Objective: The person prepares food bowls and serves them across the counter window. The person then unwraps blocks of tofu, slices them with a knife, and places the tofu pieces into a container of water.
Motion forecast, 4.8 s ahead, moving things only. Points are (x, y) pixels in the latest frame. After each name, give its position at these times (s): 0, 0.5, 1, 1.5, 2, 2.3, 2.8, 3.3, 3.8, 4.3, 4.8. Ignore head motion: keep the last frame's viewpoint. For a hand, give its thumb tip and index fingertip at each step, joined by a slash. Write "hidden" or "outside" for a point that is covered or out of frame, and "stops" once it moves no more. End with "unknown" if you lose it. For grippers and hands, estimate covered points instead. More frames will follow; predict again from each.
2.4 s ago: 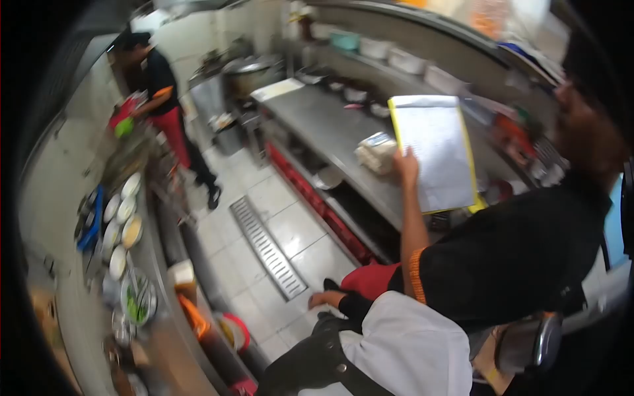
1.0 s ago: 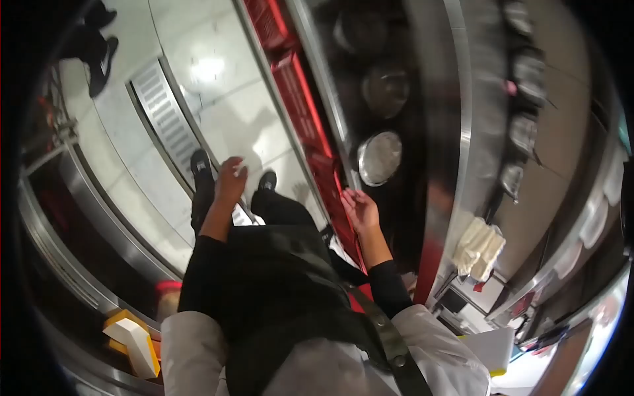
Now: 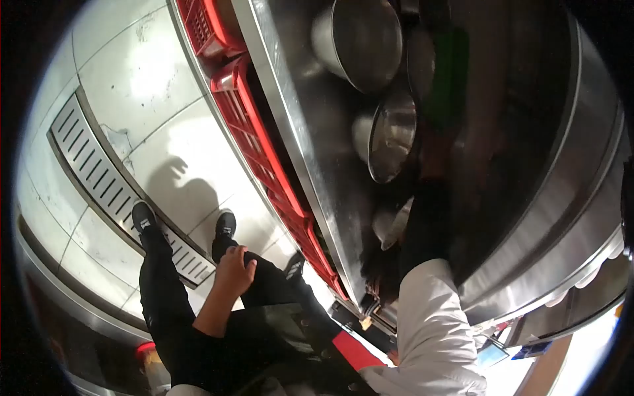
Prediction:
green plastic tub: (448, 77) (453, 70) (454, 75) (457, 72) (453, 71) (458, 77) (441, 112) (409, 170) (401, 278) outside hidden
left hand: (253, 261)/(245, 249) (249, 239)/(242, 224) (245, 237)/(239, 219) (239, 233)/(234, 216) (240, 235)/(235, 219) (240, 234)/(234, 219) (263, 266)/(264, 249) (478, 238)/(428, 147) (353, 392)/(327, 309) unknown
right hand: (451, 119)/(444, 115) (460, 103)/(452, 98) (468, 102)/(459, 96) (477, 111)/(468, 104) (478, 115)/(468, 106) (480, 126)/(470, 115) (462, 194)/(452, 179) (466, 244)/(463, 223) (417, 343)/(410, 327) outside unknown

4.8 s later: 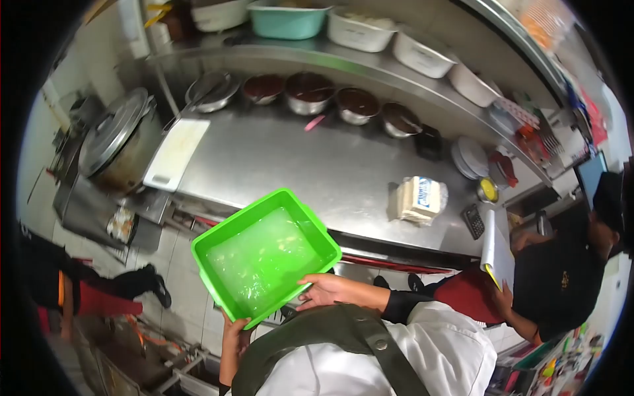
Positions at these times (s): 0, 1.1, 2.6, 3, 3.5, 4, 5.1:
green plastic tub: (266, 257) (334, 160) stops
pink-handled knife: (323, 117) (323, 117) (272, 147) (267, 152) stops
clear plastic tofu wrapper with blue label: (424, 196) (420, 195) (211, 186) (216, 180) (209, 180) (199, 174) (162, 188)
white tofu block: (422, 197) (420, 197) (210, 188) (214, 183) (205, 186) (199, 179) (157, 184)
left hand: (250, 322)/(230, 295) (291, 172)/(273, 158) (178, 178)/(196, 165) (179, 170)/(202, 159) (170, 179)/(190, 165) (169, 179)/(189, 163) (135, 173)/(119, 167)
right hand: (298, 282)/(291, 284) (441, 181)/(441, 188) (242, 158)/(249, 154) (209, 132)/(217, 131) (204, 127)/(209, 127) (190, 150)/(180, 144) (168, 186)/(161, 194)

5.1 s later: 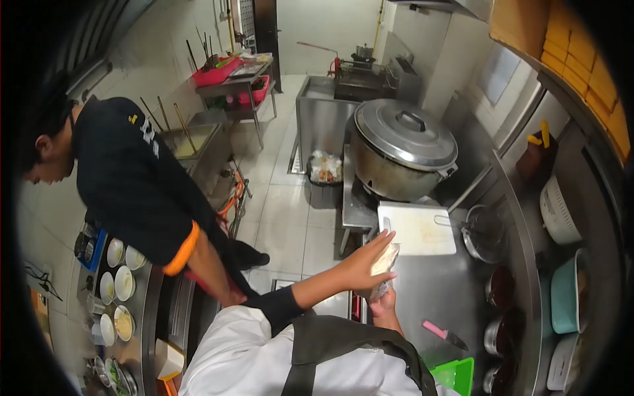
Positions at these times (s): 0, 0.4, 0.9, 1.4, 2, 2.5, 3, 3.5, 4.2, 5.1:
clear plastic tofu wrapper with blue label: (382, 269) (339, 214) (329, 122) (320, 88) (331, 104) (335, 105) (320, 88) (314, 111) (327, 145) hidden
white tofu block: (384, 260) (342, 200) (329, 114) (319, 84) (333, 107) (336, 107) (329, 96) (322, 112) (332, 129) (328, 112)
left hand: (392, 269)/(392, 234) (334, 200)/(340, 199) (330, 104)/(332, 106) (323, 72)/(323, 66) (332, 96)/(328, 98) (339, 86)/(337, 89) (317, 79)/(305, 72) (310, 107)/(309, 110) (327, 149)/(326, 145) (316, 113)/(325, 124)
right hand: (386, 277)/(376, 267) (346, 222)/(336, 213) (334, 131)/(326, 128) (324, 96)/(316, 97) (334, 107)/(342, 109) (336, 114)/(340, 113) (331, 97)/(334, 96) (323, 111)/(328, 113) (331, 127)/(341, 129) (329, 112)/(333, 116)

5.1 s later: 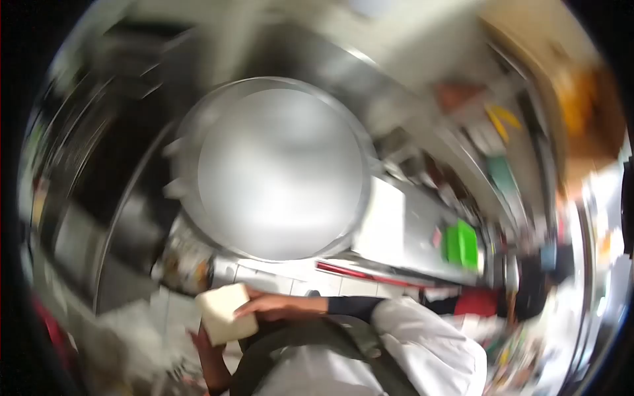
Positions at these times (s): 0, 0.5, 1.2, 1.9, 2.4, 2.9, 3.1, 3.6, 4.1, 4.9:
pink-handled knife: (437, 234) (437, 234) (446, 234) (483, 239) (487, 253) (480, 245) (478, 247) (473, 249) (476, 244) (486, 250)
white tofu block: (227, 313) (421, 276) (469, 254) (480, 258) (482, 250) (478, 240) (477, 242) (480, 242) stops
left hand: (194, 324)/(210, 303) (411, 274)/(406, 268) (471, 252)/(465, 242) (480, 240)/(479, 248) (483, 246)/(480, 246) (478, 240)/(475, 238) (477, 241)/(474, 240) (480, 239)/(477, 238) (484, 235)/(483, 233) (486, 239)/(485, 239)
right hand: (241, 315)/(226, 296) (440, 263)/(428, 257) (448, 252)/(448, 247) (490, 252)/(486, 251) (496, 265)/(495, 263) (491, 254)/(490, 255) (488, 255)/(488, 256) (483, 256)/(481, 257) (486, 252)/(485, 254) (492, 248)/(491, 253)

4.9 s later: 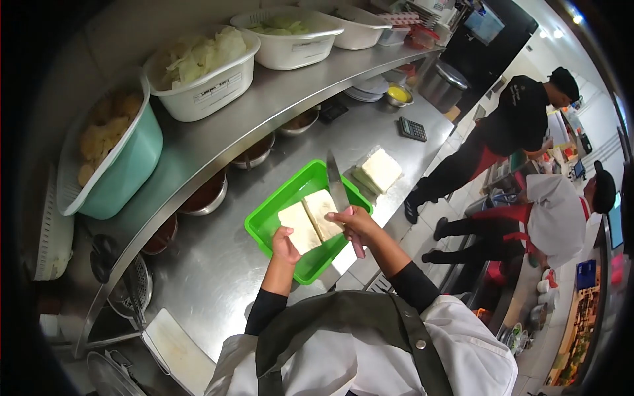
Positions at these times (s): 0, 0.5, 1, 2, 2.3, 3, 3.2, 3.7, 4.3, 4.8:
pink-handled knife: (342, 200) (361, 209) (390, 199) (306, 217) (307, 217) (309, 222) (310, 223) (311, 226) (331, 204) (324, 214)
white tofu block: (298, 228) (307, 229) (307, 237) (298, 212) (299, 213) (302, 215) (306, 214) (290, 226) (302, 241) (288, 240)
white tofu half block: (324, 214) (342, 218) (367, 206) stops
white tofu slice: hidden hidden hidden hidden hidden hidden hidden (311, 207) (320, 225) (301, 227)
left hand: (289, 230)/(305, 207) (300, 228)/(314, 210) (298, 232)/(307, 225) (267, 202)/(297, 197) (268, 204)/(297, 197) (271, 201)/(307, 190) (274, 202)/(307, 187) (289, 221)/(298, 200) (299, 237)/(310, 217) (274, 221)/(303, 206)
right hand: (330, 215)/(342, 221) (353, 218)/(356, 221) (376, 207)/(382, 212) (328, 243)/(332, 239) (329, 244)/(333, 242) (325, 245)/(329, 242) (325, 244)/(329, 241) (323, 245)/(324, 245) (323, 234)/(332, 230) (308, 236)/(313, 228)

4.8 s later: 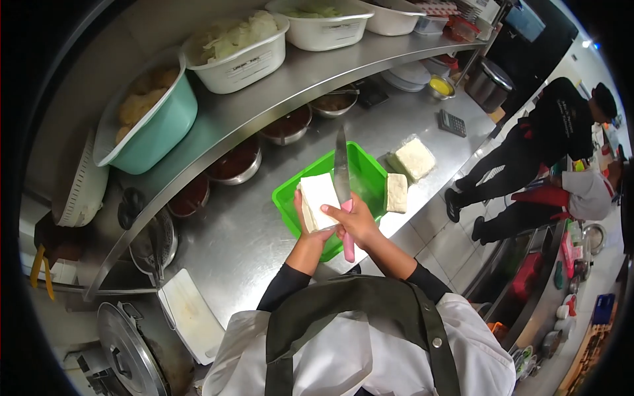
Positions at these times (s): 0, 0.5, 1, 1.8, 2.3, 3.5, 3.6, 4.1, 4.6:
pink-handled knife: (344, 188) (340, 199) (336, 196) (390, 190) (398, 187) (444, 198) (446, 198) (451, 201) (453, 202)
white tofu block: (308, 212) (323, 235) (319, 214) (309, 208) (295, 204) (299, 207) (296, 204) (299, 208) (299, 208)
white tofu slice: (321, 200) (317, 213) (320, 208) (314, 200) (302, 199) (310, 207) (311, 208) (331, 188) (316, 194)
left hand: (297, 192)/(327, 181) (306, 210)/(323, 206) (303, 205)/(320, 196) (317, 204)/(299, 192) (319, 213)/(316, 208) (313, 218)/(309, 196) (311, 214)/(307, 198) (333, 200)/(334, 187) (327, 210)/(328, 191)
right hand: (324, 208)/(332, 202) (325, 212)/(334, 215) (328, 214)/(336, 221) (383, 211)/(385, 199) (392, 212)/(393, 200) (434, 216)/(437, 206) (436, 216)/(438, 206) (440, 219)/(443, 211) (442, 220)/(444, 210)

